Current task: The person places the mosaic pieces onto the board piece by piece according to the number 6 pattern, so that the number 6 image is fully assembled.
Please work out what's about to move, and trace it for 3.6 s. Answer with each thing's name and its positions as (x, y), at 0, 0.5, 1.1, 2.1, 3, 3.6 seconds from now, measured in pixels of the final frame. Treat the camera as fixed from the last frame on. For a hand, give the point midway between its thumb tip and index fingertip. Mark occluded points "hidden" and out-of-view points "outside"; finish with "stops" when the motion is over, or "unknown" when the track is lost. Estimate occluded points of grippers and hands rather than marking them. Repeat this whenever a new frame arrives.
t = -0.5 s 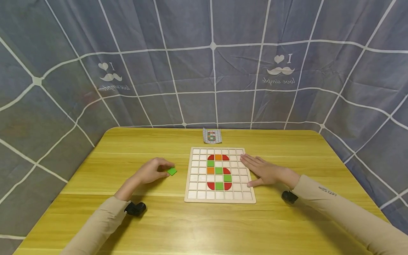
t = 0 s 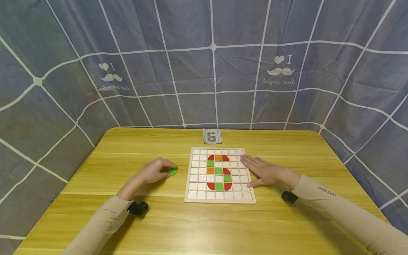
green square mosaic tile: (173, 172) (171, 172) (171, 172) (179, 172) (205, 175) (212, 178)
left hand: (172, 172) (170, 173) (169, 173) (178, 174) (204, 176) (210, 179)

